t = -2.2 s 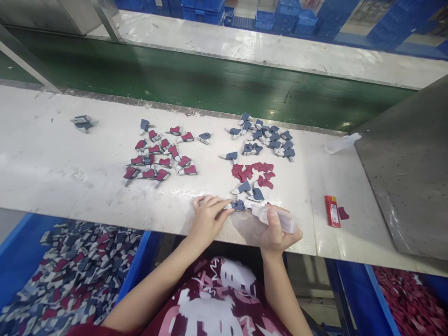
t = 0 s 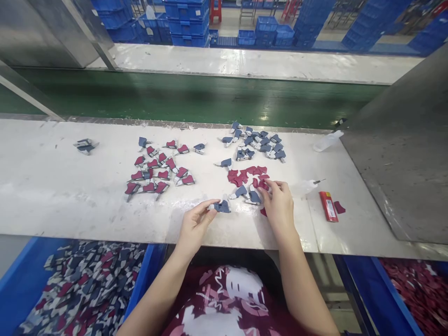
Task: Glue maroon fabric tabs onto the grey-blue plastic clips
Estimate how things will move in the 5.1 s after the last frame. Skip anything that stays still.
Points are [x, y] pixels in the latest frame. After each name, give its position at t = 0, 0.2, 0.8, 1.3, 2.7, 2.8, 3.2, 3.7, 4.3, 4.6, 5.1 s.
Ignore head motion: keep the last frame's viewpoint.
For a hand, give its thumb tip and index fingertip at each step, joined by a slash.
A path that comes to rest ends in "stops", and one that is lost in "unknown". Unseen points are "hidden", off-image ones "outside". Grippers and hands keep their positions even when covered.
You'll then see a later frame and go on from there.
grey-blue plastic clip: [221, 206] [221, 209] [225, 206] [238, 208] [248, 211] [249, 211] [248, 212] [247, 211] [242, 214] [245, 221] [247, 222]
maroon fabric tab: [264, 184] [263, 186] [256, 208] [242, 212] [249, 219] [249, 219] [248, 219] [247, 215] [245, 214] [247, 219] [243, 220]
left hand: [217, 209]/[219, 202] [218, 211]/[220, 203] [222, 209]/[223, 201] [230, 217]/[230, 200] [245, 221]/[244, 208] [245, 222]/[245, 208] [244, 222]/[245, 209] [241, 220]/[243, 209] [237, 217]/[239, 210] [241, 220]/[243, 215] [241, 220]/[244, 218]
right hand: [261, 186]/[262, 180] [260, 184]/[262, 185] [261, 205]/[262, 206] [247, 211]/[249, 212] [255, 216]/[247, 205] [256, 216]/[249, 207] [256, 219]/[249, 204] [248, 215]/[244, 204] [247, 222]/[243, 206] [248, 229]/[249, 216] [250, 222]/[244, 217]

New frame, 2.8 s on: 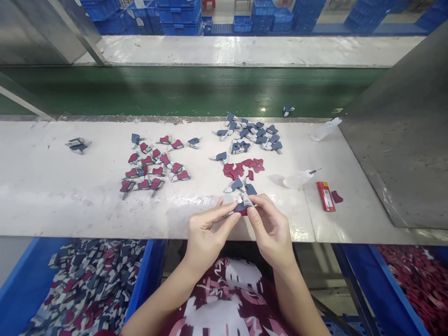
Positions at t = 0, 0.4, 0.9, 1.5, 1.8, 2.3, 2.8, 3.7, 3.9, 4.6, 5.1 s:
grey-blue plastic clip: [242, 204] [241, 206] [240, 204] [236, 208] [238, 214] [240, 215] [239, 209] [164, 107] [163, 116] [151, 135] [151, 135]
maroon fabric tab: [242, 212] [241, 212] [241, 208] [238, 208] [240, 212] [237, 213] [235, 207] [166, 110] [164, 117] [152, 135] [152, 135]
grey-blue plastic clip: [288, 111] [288, 111] [288, 111] [288, 111] [288, 111] [288, 111] [288, 111] [288, 111] [288, 111] [288, 111] [183, 80]
left hand: [238, 216]/[238, 202] [238, 215]/[238, 203] [235, 213]/[237, 203] [231, 210]/[233, 203] [235, 213]/[237, 209] [235, 214]/[238, 211] [234, 204]/[237, 207] [164, 117]/[165, 117] [168, 120]/[164, 116] [146, 130]/[145, 126] [193, 106]/[190, 105]
right hand: [249, 209]/[242, 200] [250, 212]/[242, 198] [242, 208]/[238, 197] [240, 215]/[237, 200] [242, 222]/[242, 210] [244, 216]/[238, 210] [238, 211]/[237, 208] [250, 211]/[245, 200] [249, 212]/[243, 202] [248, 210]/[242, 203] unknown

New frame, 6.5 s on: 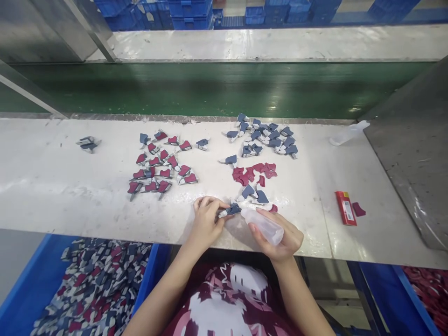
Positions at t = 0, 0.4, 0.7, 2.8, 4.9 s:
translucent glue bottle with needle tip: [265, 225] [263, 225] [266, 224] [318, 189] [321, 187]
grey-blue plastic clip: [232, 210] [232, 210] [232, 210] [188, 201] [72, 145]
left hand: [220, 215]/[228, 210] [222, 214]/[228, 210] [223, 214]/[228, 210] [193, 205]/[195, 203] [94, 150]/[76, 141]
right hand: [251, 221]/[257, 212] [251, 220]/[256, 211] [253, 219]/[258, 210] [302, 190]/[338, 184] unknown

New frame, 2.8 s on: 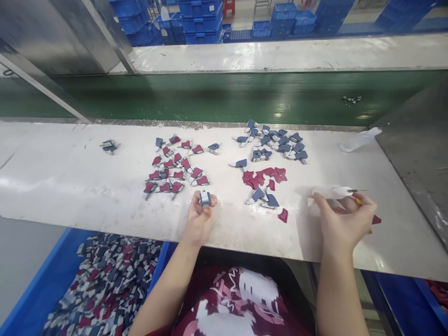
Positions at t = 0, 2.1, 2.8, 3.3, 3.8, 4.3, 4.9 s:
translucent glue bottle with needle tip: [330, 194] [333, 193] [312, 197] [327, 198] [349, 237] [311, 246] [283, 229]
grey-blue plastic clip: [205, 199] [107, 148] hidden hidden hidden hidden hidden
grey-blue plastic clip: [251, 124] [251, 124] [258, 118] [244, 123] [235, 205] [247, 221] [247, 217]
left hand: [208, 203]/[207, 203] [116, 151]/[101, 142] [252, 122]/[258, 119] [243, 130]/[243, 123] [240, 214]/[241, 204] [243, 220]/[249, 217] [242, 221]/[242, 217]

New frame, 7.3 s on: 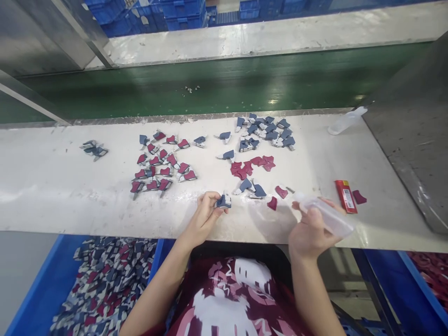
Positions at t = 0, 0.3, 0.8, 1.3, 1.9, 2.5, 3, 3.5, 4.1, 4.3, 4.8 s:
translucent glue bottle with needle tip: [326, 216] [322, 191] [326, 185] [312, 189] stops
grey-blue plastic clip: [223, 201] [219, 203] [217, 214] [221, 217] [222, 223] [240, 243] [96, 162] hidden hidden hidden hidden
grey-blue plastic clip: [224, 136] [224, 136] [224, 136] [224, 136] [224, 136] [224, 136] [224, 136] [224, 136] [227, 141] [231, 163] [232, 196]
maroon fabric tab: [281, 191] [281, 191] [281, 191] [281, 191] [281, 191] [281, 191] [278, 195] [274, 198] [282, 196] stops
left hand: [220, 206]/[220, 203] [218, 207]/[215, 204] [217, 216]/[214, 213] [219, 217]/[215, 216] [220, 226]/[221, 223] [233, 246]/[234, 239] [101, 164]/[98, 164] [161, 131]/[160, 124] [223, 146]/[228, 141] [227, 168]/[231, 170] [227, 193]/[243, 195]
right hand: [308, 206]/[316, 201] [308, 189]/[340, 180] [312, 182]/[330, 180] [304, 193]/[327, 190] [294, 203]/[323, 207] [247, 241]/[242, 222] [270, 198]/[268, 190] [279, 203]/[276, 196] [299, 205]/[302, 198] [301, 203]/[307, 195] [289, 194]/[294, 184]

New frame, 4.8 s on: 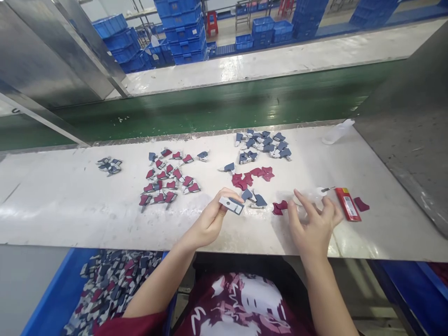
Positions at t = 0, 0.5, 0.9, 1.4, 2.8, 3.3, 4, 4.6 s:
translucent glue bottle with needle tip: [310, 197] [321, 227] [300, 253] [281, 234] [276, 237] [273, 234] [319, 193] [318, 193]
grey-blue plastic clip: [232, 204] [242, 222] [243, 219] [247, 221] [246, 223] [245, 222] [246, 222] [236, 211]
left hand: [227, 202]/[243, 204] [241, 223]/[242, 220] [239, 221]/[240, 221] [242, 221]/[238, 225] [240, 220]/[237, 225] [239, 221]/[238, 226] [241, 222]/[242, 221] [231, 214]/[230, 206]
right hand: [290, 203]/[293, 193] [293, 215]/[320, 212] [282, 247]/[291, 229] [266, 228]/[271, 221] [264, 231]/[266, 227] [262, 227]/[264, 222] [305, 192]/[340, 190] [280, 201]/[286, 205]

